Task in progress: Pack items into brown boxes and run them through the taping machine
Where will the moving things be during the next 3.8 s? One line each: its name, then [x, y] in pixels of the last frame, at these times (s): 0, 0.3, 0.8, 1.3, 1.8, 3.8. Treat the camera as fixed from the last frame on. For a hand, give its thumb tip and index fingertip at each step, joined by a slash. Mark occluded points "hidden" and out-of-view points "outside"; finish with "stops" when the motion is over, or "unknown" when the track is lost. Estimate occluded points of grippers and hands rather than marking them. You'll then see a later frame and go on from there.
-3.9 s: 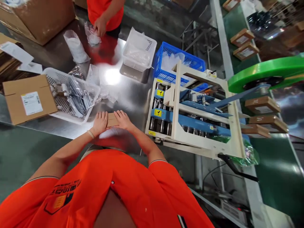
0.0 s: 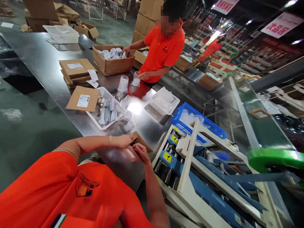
small brown cardboard box: [136, 148] [134, 147] [137, 139] [125, 136] [125, 137] [131, 142]
white part in plastic bag: [126, 116] [126, 116] [126, 116] [126, 116] [129, 122] hidden
right hand: [133, 145]/[131, 148] [139, 140]/[140, 139] [135, 140]/[137, 139] [134, 116]/[134, 111] [125, 122]/[128, 119] [116, 97]/[115, 96]

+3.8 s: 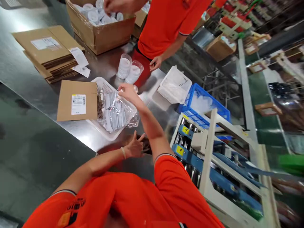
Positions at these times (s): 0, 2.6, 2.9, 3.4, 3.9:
small brown cardboard box: [145, 146] [141, 142] [142, 142] [140, 143] [138, 142]
left hand: [143, 155]/[145, 151] [137, 139]/[136, 139] [139, 148]/[139, 143] [139, 142]/[137, 132] [139, 148]/[137, 132]
right hand: [120, 94]/[119, 92] [139, 142]/[137, 139] [155, 143]/[154, 142] [143, 148]/[145, 133] [137, 150]/[144, 135]

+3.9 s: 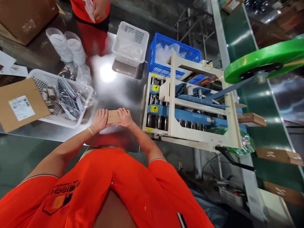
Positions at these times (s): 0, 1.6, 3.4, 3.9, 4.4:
small brown cardboard box: [21, 104] [21, 104] [111, 129] [114, 129] [120, 128]
white part in plastic bag: [84, 75] hidden [114, 108] stops
right hand: [115, 125]/[117, 110] [131, 118]/[134, 117] [122, 136]/[117, 134] [117, 135]/[117, 137] [126, 123]/[122, 123]

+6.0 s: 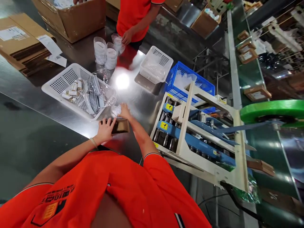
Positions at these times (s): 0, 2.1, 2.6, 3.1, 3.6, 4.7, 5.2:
small brown cardboard box: hidden [119, 127] [125, 127] [122, 127] [118, 126] [116, 127] [152, 111]
white paper leaflet: hidden hidden hidden [126, 92] [114, 125] hidden hidden
right hand: [119, 115]/[122, 103] [122, 122]/[122, 123] unknown

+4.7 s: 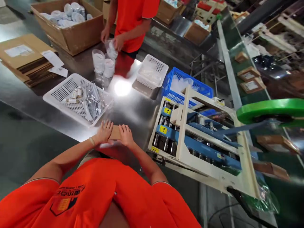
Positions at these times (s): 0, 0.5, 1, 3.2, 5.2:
small brown cardboard box: [115, 133] [150, 116] [174, 125] hidden hidden
bunch of flat brown boxes: [23, 51] [23, 51] [23, 51] [27, 41] [46, 96]
white barcode label: [53, 60] [53, 60] [53, 60] hidden [66, 80]
left hand: [112, 140]/[114, 126] [149, 120]/[147, 112] [164, 133]/[171, 123] unknown
right hand: [117, 142]/[119, 127] [137, 139]/[141, 137] [140, 140]/[142, 138] [49, 64]/[58, 63] [67, 80]/[67, 82]

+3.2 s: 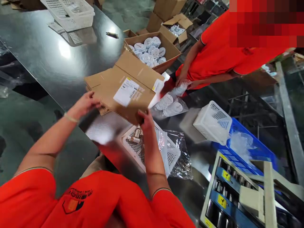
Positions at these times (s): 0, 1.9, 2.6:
bunch of flat brown boxes: [128, 89] [144, 167] [144, 167]
white barcode label: hidden [160, 144] [122, 156]
right hand: [136, 111]/[141, 109] [162, 146]/[161, 147] [127, 150]/[124, 153]

